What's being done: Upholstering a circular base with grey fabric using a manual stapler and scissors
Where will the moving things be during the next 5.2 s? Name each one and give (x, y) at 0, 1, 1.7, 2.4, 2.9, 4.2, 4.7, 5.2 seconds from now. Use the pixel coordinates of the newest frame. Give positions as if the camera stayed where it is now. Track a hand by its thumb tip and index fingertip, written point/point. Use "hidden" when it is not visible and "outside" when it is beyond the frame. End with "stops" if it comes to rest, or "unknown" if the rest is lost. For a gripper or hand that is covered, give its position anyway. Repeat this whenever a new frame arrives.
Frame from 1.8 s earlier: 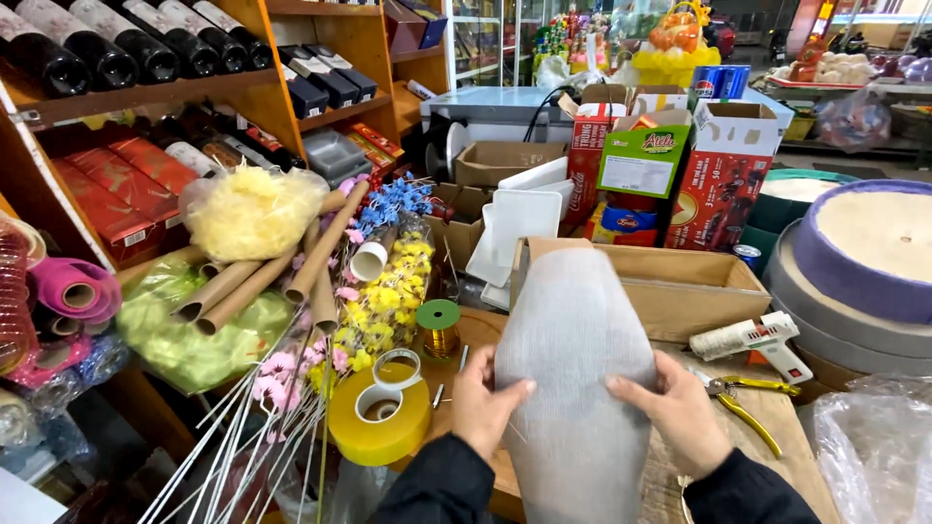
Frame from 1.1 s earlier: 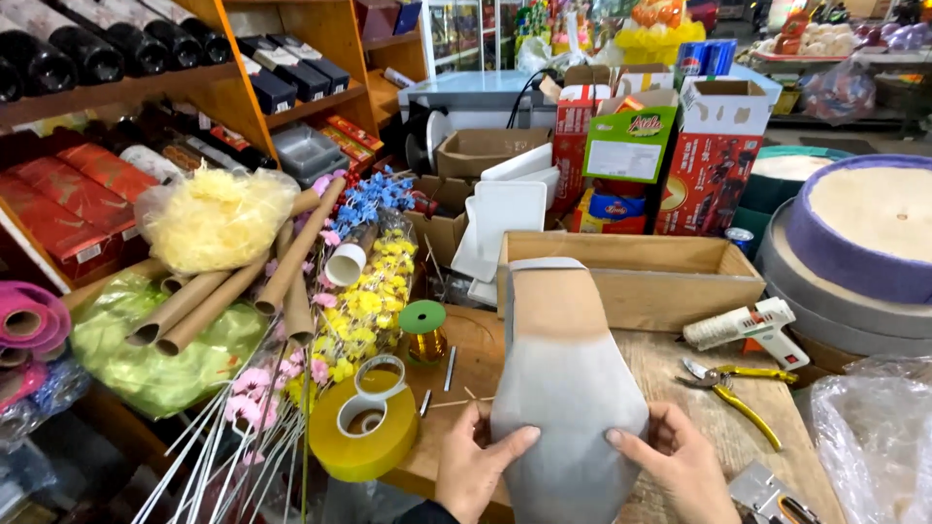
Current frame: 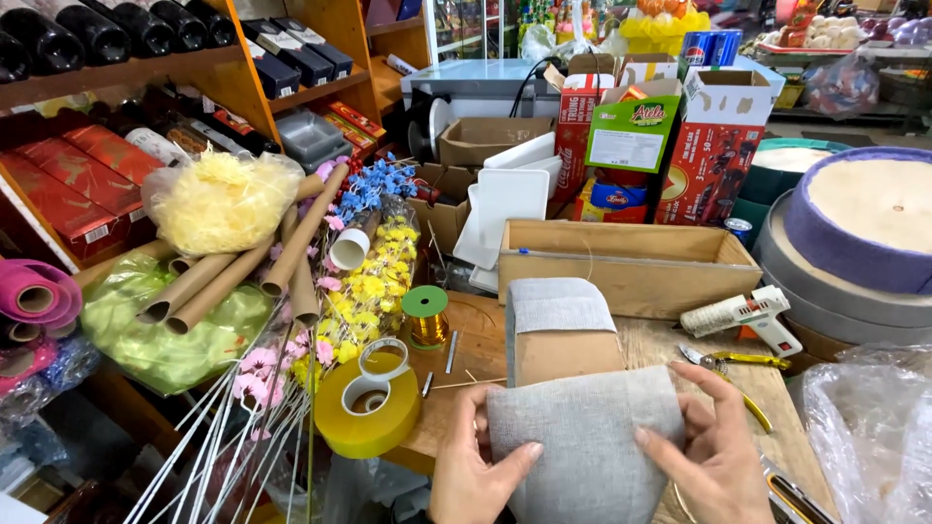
grey fabric strip: (585, 458) (759, 423) (725, 427) (556, 491) (570, 494) (576, 510) outside (579, 521)
round wooden base with grey fabric rim: (565, 357) (622, 402) (592, 404) (532, 358) (544, 363) (552, 375) (556, 387) (558, 389)
left hand: (533, 448)/(502, 397) (715, 484)/(704, 413) (677, 480)/(669, 416) (514, 435)/(488, 395) (509, 409)/(499, 402) (523, 482)/(511, 412) (517, 467)/(517, 438) (510, 438)/(507, 451)
right hand: (640, 437)/(674, 367) (786, 418)/(790, 383) (751, 435)/(755, 407) (606, 384)/(617, 371) (632, 384)/(637, 381) (638, 476)/(635, 407) (651, 470)/(640, 447) (647, 431)/(637, 433)

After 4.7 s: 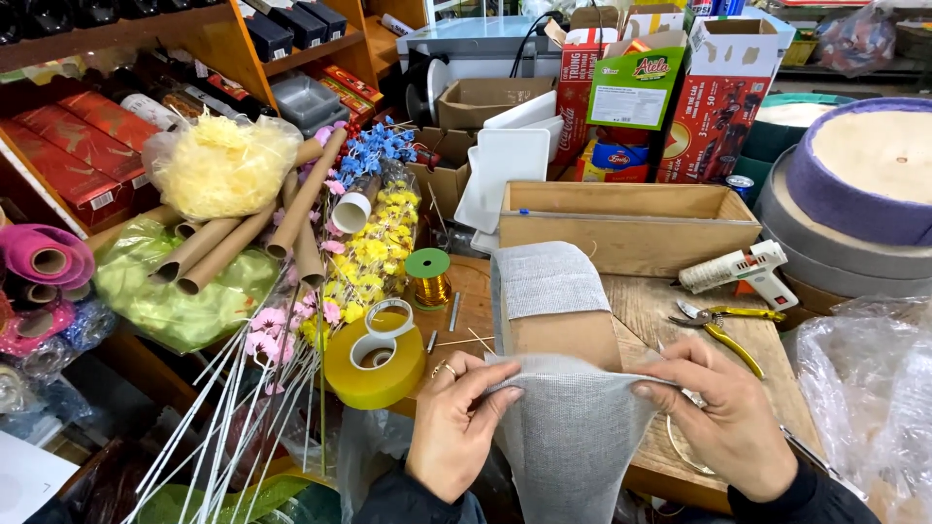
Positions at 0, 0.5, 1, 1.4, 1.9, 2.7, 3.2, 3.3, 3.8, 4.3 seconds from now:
grey fabric strip: (572, 444) (574, 437) (573, 442) (573, 439) (574, 435) (582, 424) (584, 445) (574, 448) (551, 426) (542, 432)
round wooden base with grey fabric rim: (553, 320) (555, 324) (554, 324) (553, 321) (552, 324) (547, 333) (561, 337) (569, 335) (584, 343) (580, 342)
metal staple gun: (808, 457) (808, 457) (808, 457) (808, 457) (808, 457) (808, 457) (808, 457) (808, 457) (808, 457) (796, 440)
left hand: (517, 390)/(517, 365) (511, 365)/(508, 378) (508, 364)/(506, 379) (506, 366)/(508, 374) (509, 369)/(513, 364) (501, 370)/(506, 360) (614, 374)/(494, 322) (598, 381)/(491, 316) (582, 365)/(501, 296) (575, 366)/(493, 296)
right hand: (640, 391)/(631, 372) (638, 360)/(629, 363) (636, 354)/(641, 374) (631, 356)/(627, 363) (634, 358)/(624, 358) (632, 356)/(626, 351) (595, 381)/(607, 379) (591, 382)/(602, 388) (705, 425)/(726, 413) (722, 475)/(757, 430)

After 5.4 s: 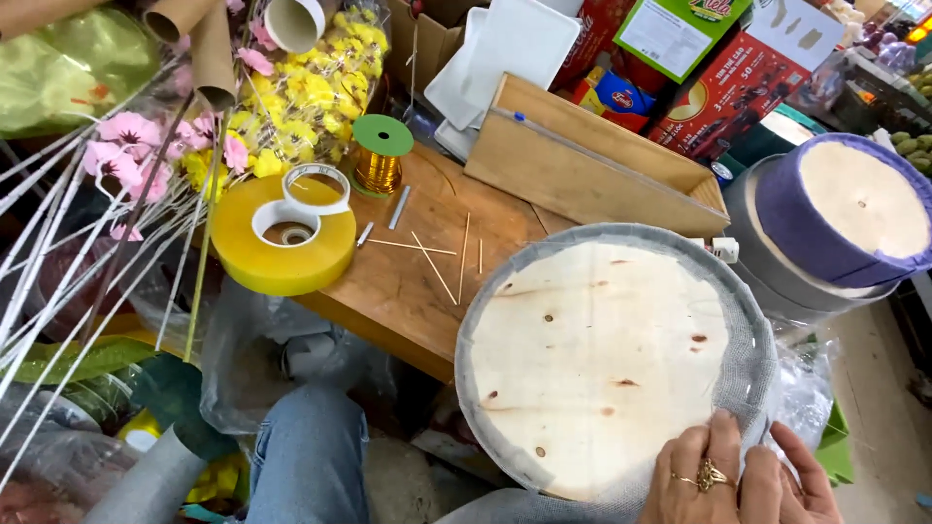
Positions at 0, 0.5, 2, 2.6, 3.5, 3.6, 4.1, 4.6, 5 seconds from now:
grey fabric strip: (582, 509) (649, 426) (544, 338) (542, 345) (525, 349) (524, 351) (522, 353) (506, 366) (491, 325)
round wooden base with grey fabric rim: (615, 364) (590, 307) (539, 200) (537, 207) (545, 212) (546, 209) (557, 218) (553, 242) (548, 255)
left hand: (750, 449)/(756, 454) (639, 339)/(610, 275) (496, 257)/(490, 242) (491, 263)/(478, 226) (470, 258)/(464, 234) (473, 259)/(437, 227) (458, 240)/(460, 236) (562, 282)/(451, 186) (559, 255)/(467, 159)
right hand: (772, 463)/(775, 432) (693, 333)/(742, 308) (604, 239)/(601, 243) (605, 243)/(605, 251) (597, 261)/(586, 255) (598, 260)/(587, 256) (589, 265)/(579, 266) (576, 264)/(573, 293) (633, 364)/(662, 359)

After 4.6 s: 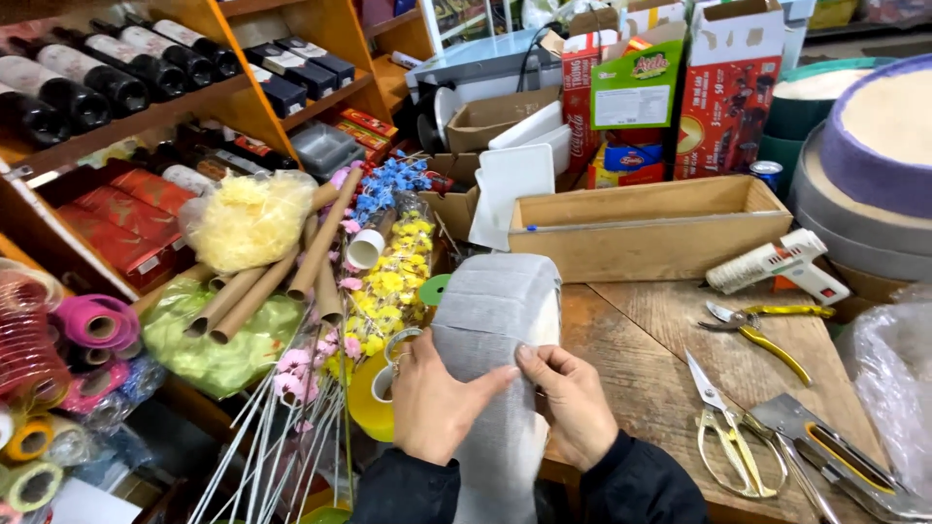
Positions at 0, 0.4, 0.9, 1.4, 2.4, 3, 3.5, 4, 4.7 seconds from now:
grey fabric strip: (495, 444) (484, 416) (457, 423) (455, 434) (545, 383) (627, 270) (545, 252) (542, 251) (533, 248)
round wooden base with grey fabric rim: (499, 342) (512, 349) (506, 348) (505, 345) (523, 312) (540, 321) (502, 329) (501, 330) (490, 322)
metal staple gun: (833, 457) (833, 457) (717, 404) (537, 384) (661, 384) (675, 387) (686, 390) (494, 343) (465, 329)
left hand: (511, 368)/(426, 333) (510, 348)/(434, 310) (490, 352)/(428, 302) (482, 364)/(420, 306) (545, 323)/(501, 301) (529, 262)/(525, 259) (477, 294)/(467, 269) (468, 297)/(465, 269) (459, 295)/(454, 279)
right hand: (521, 350)/(529, 372) (673, 409)/(716, 393) (716, 444)/(710, 414) (551, 425)/(570, 409) (650, 399)/(658, 391) unknown

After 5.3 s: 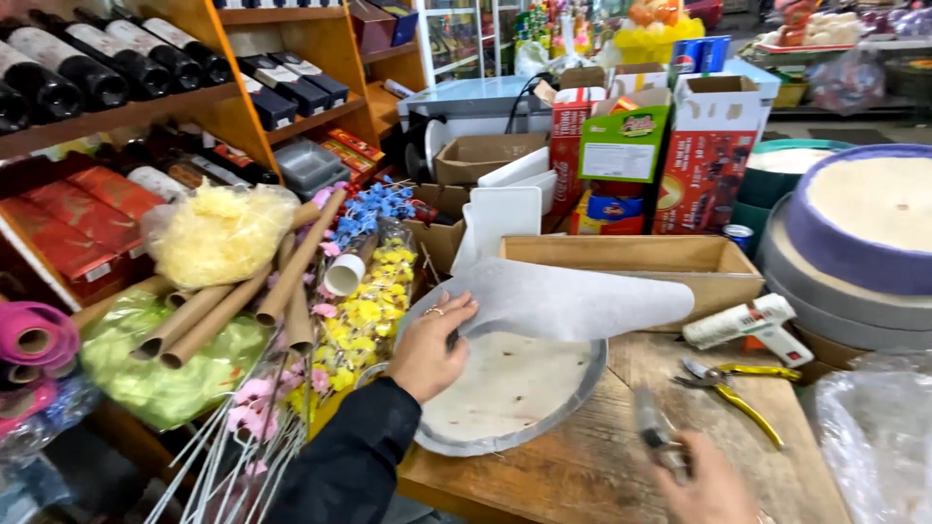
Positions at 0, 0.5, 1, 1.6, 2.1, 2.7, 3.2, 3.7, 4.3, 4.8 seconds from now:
grey fabric strip: (568, 301) (593, 383) (570, 428) (576, 443) (573, 442) (569, 436) (540, 430) (534, 382) (519, 359) (471, 378)
round wooden base with grey fabric rim: (502, 371) (523, 394) (563, 380) (565, 385) (566, 385) (559, 380) (532, 375) (529, 359) (536, 345) (530, 384)
metal staple gun: (658, 434) (770, 491) outside outside outside outside outside outside outside (796, 520)
left hand: (456, 340)/(475, 306) (459, 315)/(488, 295) (489, 329)/(520, 296) (555, 454)/(520, 406) (556, 454)/(517, 405) (546, 450)/(514, 411) (507, 429)/(458, 403) (510, 398)/(482, 386) (542, 403)/(460, 350) (484, 401)/(432, 341)
right hand: (637, 455)/(662, 445) (764, 499)/(786, 495) (609, 438)/(622, 384) (611, 427)/(615, 393) (616, 443)/(625, 394) (620, 427)/(632, 431) (588, 419)/(602, 420) (564, 398)/(577, 405) (568, 395)/(566, 393) outside

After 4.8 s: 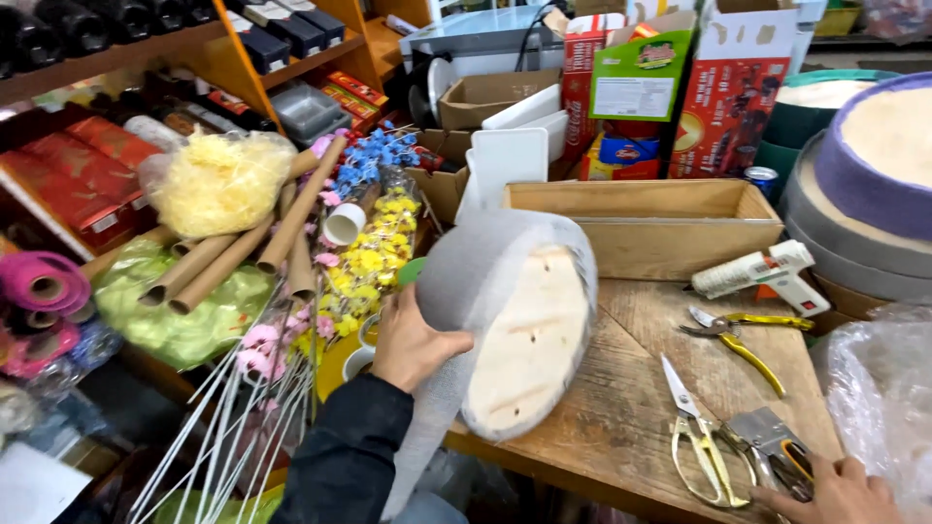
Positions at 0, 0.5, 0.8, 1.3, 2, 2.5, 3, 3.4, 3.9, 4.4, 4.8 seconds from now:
grey fabric strip: (459, 317) (495, 313) (493, 321) (484, 322) (484, 322) (488, 318) (486, 321) (486, 319) (486, 324) (512, 389) (691, 340)
round wooden base with grey fabric rim: (517, 323) (537, 343) (537, 344) (534, 339) (539, 339) (539, 340) (540, 339) (539, 336) (540, 337) (535, 334) (556, 333)
metal staple gun: (779, 454) (747, 443) (549, 419) (524, 393) (524, 391) (530, 390) (532, 386) (534, 382) (525, 383) (639, 444) (861, 490)
left hand: (469, 339)/(421, 282) (491, 360)/(449, 271) (483, 367)/(442, 279) (480, 376)/(440, 282) (482, 372)/(445, 283) (483, 372)/(445, 284) (483, 371)/(446, 284) (482, 370)/(447, 283) (482, 375)/(447, 284) (537, 363)/(482, 280) (601, 327)/(596, 307)
right hand: (745, 486)/(807, 460) (740, 479)/(740, 444) (578, 451)/(574, 419) (553, 416)/(551, 387) (556, 411)/(549, 390) (562, 413)/(555, 389) (566, 407)/(561, 384) (565, 409)/(562, 381) (543, 397)/(558, 389) (623, 449)/(638, 433) (836, 478)/(856, 471)

